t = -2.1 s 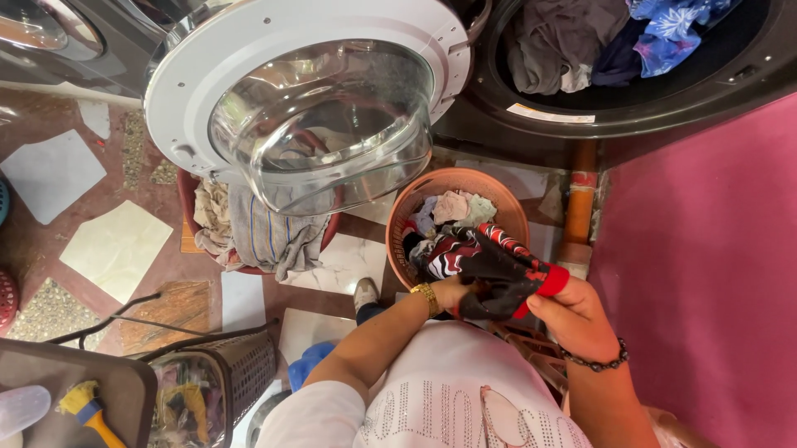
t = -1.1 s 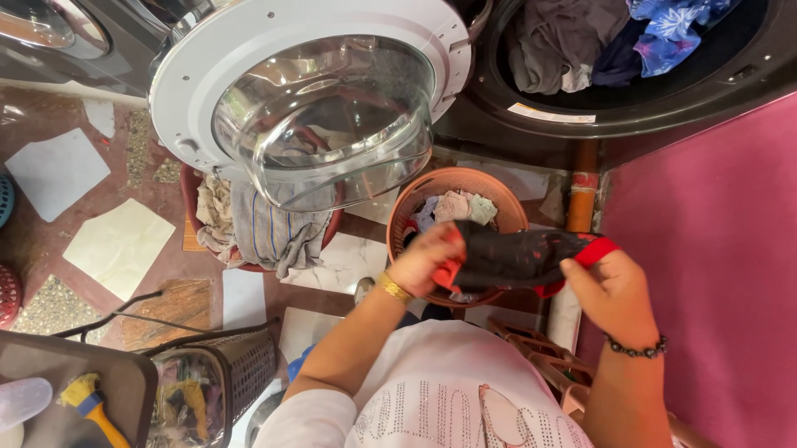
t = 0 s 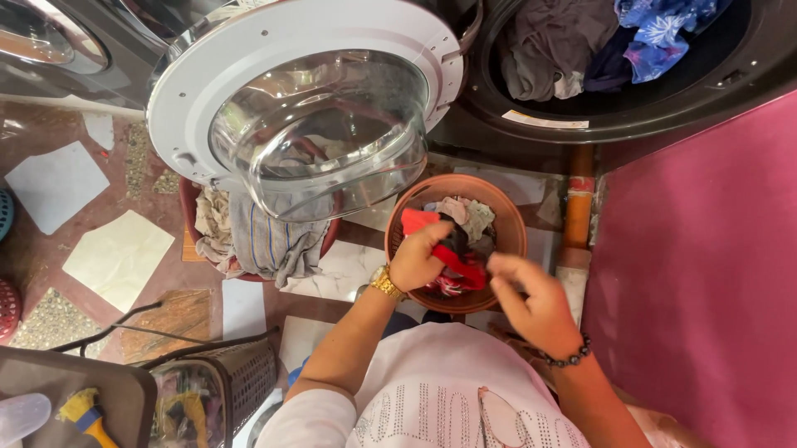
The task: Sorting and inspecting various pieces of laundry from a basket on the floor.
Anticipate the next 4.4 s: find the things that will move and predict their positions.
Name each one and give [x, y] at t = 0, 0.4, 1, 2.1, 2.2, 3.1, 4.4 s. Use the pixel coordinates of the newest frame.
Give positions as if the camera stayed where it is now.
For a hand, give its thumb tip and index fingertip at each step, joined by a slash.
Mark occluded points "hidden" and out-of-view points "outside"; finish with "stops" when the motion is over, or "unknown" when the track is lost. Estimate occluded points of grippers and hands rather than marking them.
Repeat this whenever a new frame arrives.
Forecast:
red and black printed jersey: [448, 249] [464, 265] [524, 263] [423, 235] [416, 240] [456, 277] [410, 290]
left hand: [443, 252]/[456, 229] [461, 253]/[468, 228] [440, 253]/[432, 239] [397, 197]/[430, 190] [380, 195]/[396, 169] [325, 194]/[330, 189] [376, 251]/[352, 246]
right hand: [497, 285]/[495, 260] [484, 277]/[479, 260] [610, 259]/[608, 254] [449, 280]/[444, 270] [492, 267]/[490, 252] [604, 328]/[604, 333] [443, 318]/[458, 306]

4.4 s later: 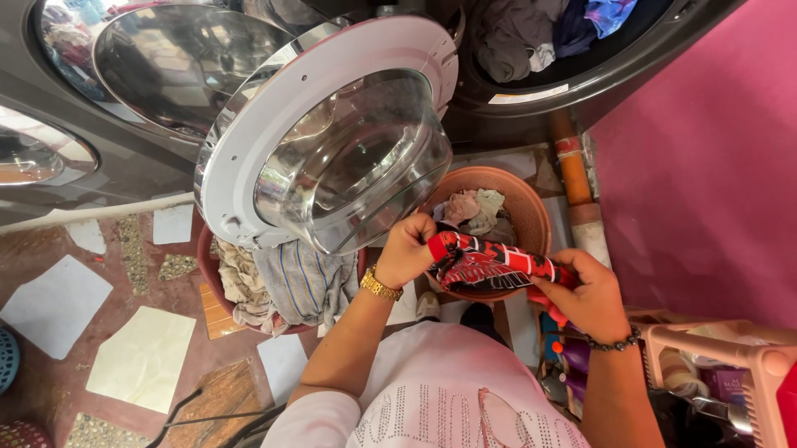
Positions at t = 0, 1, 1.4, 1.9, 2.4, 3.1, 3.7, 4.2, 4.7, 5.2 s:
red and black printed jersey: [496, 265] [484, 269] [545, 247] [548, 224] [565, 202] [553, 196] [554, 190] [547, 187] [555, 211] [528, 180]
left hand: [450, 240]/[425, 244] [488, 314]/[503, 285] [483, 263]/[477, 239] [463, 221]/[453, 211] [468, 188]/[460, 174] [433, 162]/[426, 156] [441, 153]/[428, 129] [514, 171]/[511, 154] [554, 243]/[553, 201] [533, 184]/[520, 168]
right hand: [536, 280]/[544, 264] [517, 282]/[509, 271] [645, 266]/[646, 254] [662, 204]/[671, 206] [675, 169]/[686, 170] [676, 171]/[687, 168] [688, 149]/[701, 149] [601, 189]/[608, 156] [566, 212]/[565, 195] [538, 221]/[536, 194]

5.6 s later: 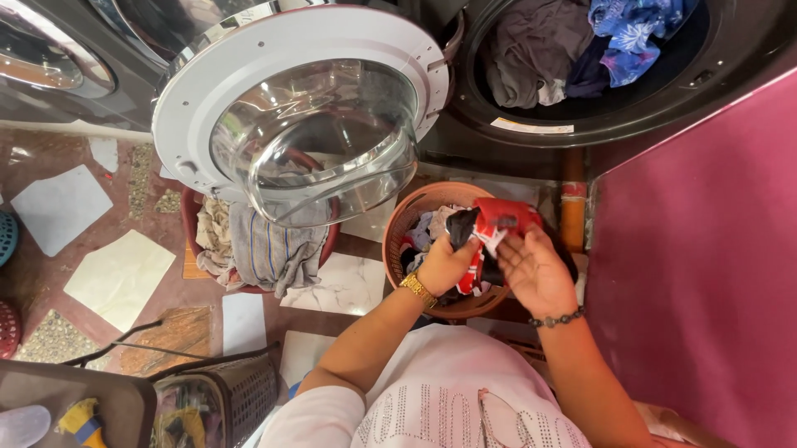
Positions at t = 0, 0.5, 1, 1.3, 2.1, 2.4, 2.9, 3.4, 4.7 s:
red and black printed jersey: [492, 236] [462, 234] [512, 237] [478, 244] [483, 248] [512, 233] [516, 224] [456, 356] [588, 39]
left hand: [479, 245]/[483, 239] [490, 243]/[495, 250] [443, 271]/[446, 257] [474, 248]/[477, 227] [484, 252]/[485, 233] [436, 235]/[442, 228] [437, 221]/[458, 206] [422, 304]/[422, 310] [467, 204]/[470, 213]
right hand: [529, 233]/[520, 223] [509, 261]/[468, 268] [524, 244]/[518, 227] [490, 296]/[481, 266] [483, 270]/[489, 237] [545, 237]/[528, 213] [571, 231]/[550, 208] [505, 358]/[497, 343] [538, 276]/[514, 273]

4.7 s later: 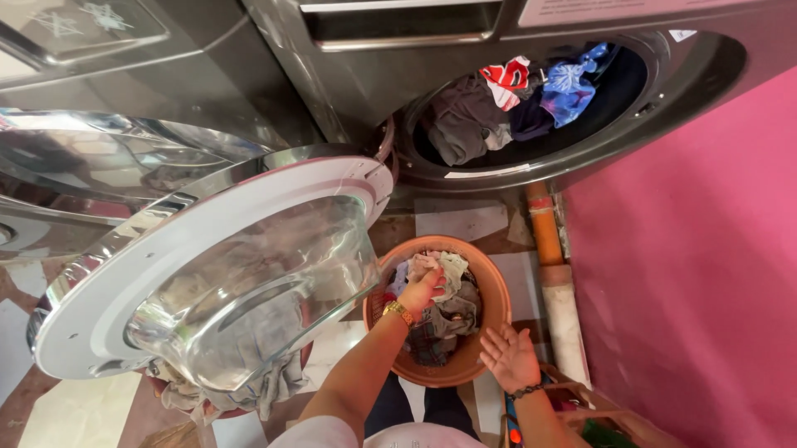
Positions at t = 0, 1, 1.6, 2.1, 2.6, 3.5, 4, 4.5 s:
grey-brown garment: [458, 311] [458, 311] [458, 311] [458, 311] [458, 311] [459, 308] [448, 306] [405, 332]
left hand: [438, 269]/[443, 273] [407, 357]/[403, 359] [403, 348]/[398, 348] [418, 331]/[414, 330] [429, 325]/[427, 330] [453, 288]/[460, 279] [431, 310]/[432, 304] [423, 373]/[421, 369]
right hand: [529, 328]/[503, 324] [488, 393]/[487, 389] [457, 419]/[461, 403] [453, 409]/[452, 392] [453, 410]/[448, 396] [453, 410]/[449, 396] [452, 403]/[452, 387] [421, 374]/[419, 349]

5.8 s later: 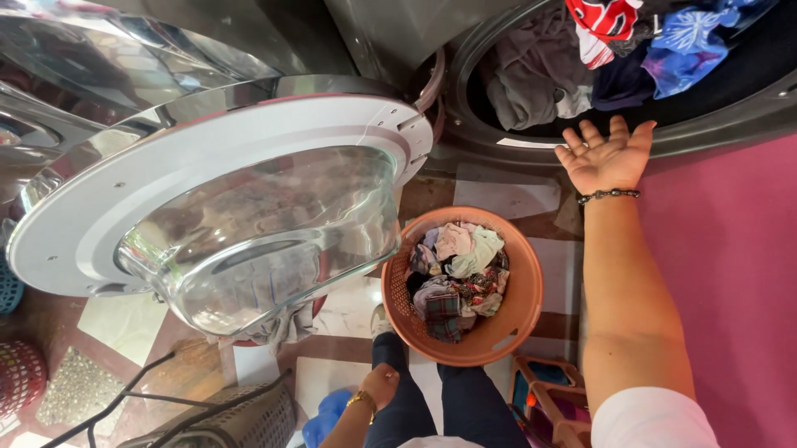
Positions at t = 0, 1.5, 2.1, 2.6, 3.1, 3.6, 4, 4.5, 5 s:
pale green cloth: [478, 250] [478, 250] [478, 250] [478, 253] [444, 280] [471, 343] hidden hidden hidden
left hand: [397, 373]/[392, 372] [461, 271]/[460, 271] [473, 271]/[472, 271] [472, 271]/[460, 268] [458, 300]/[460, 298] [458, 333]/[459, 322] [430, 348]/[427, 345] [447, 313]/[445, 311] [464, 280]/[464, 279]
right hand: [654, 122]/[615, 114] [477, 395]/[477, 385] [476, 389]/[477, 380] [475, 387]/[475, 378] [470, 363]/[479, 349] [482, 353]/[482, 344] [449, 197]/[451, 161] [488, 309]/[493, 291] [474, 405]/[477, 394]

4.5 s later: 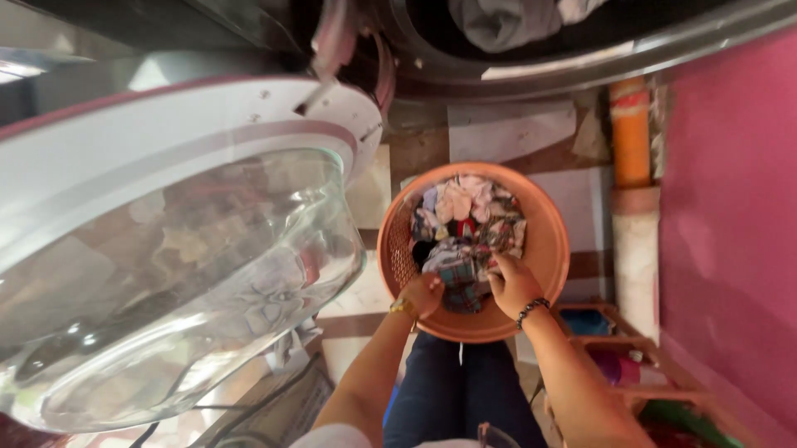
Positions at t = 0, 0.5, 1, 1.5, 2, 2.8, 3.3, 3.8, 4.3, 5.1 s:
light pink cloth: [452, 202] [452, 202] [445, 193] [498, 292] [653, 47] hidden hidden hidden hidden hidden
whitish grey cloth: [443, 255] [443, 255] [443, 255] [443, 255] [443, 255] [443, 255] [443, 255] [443, 255] [443, 255] [475, 292]
left hand: [441, 285]/[439, 282] [456, 236]/[456, 235] [451, 219]/[448, 214] [496, 344]/[501, 339] [455, 368]/[450, 351] [449, 324]/[447, 318] [493, 268]/[490, 262] [493, 276]/[500, 274] [470, 289]/[468, 274] [458, 290]/[476, 305]
right hand: [488, 275]/[491, 251] [490, 383]/[492, 369] [492, 391]/[489, 380] [516, 336]/[505, 335] [619, 109]/[579, 83] [493, 379]/[498, 365] [501, 378]/[499, 365] [500, 381]/[496, 369] [504, 385]/[501, 370] [490, 342]/[493, 329]

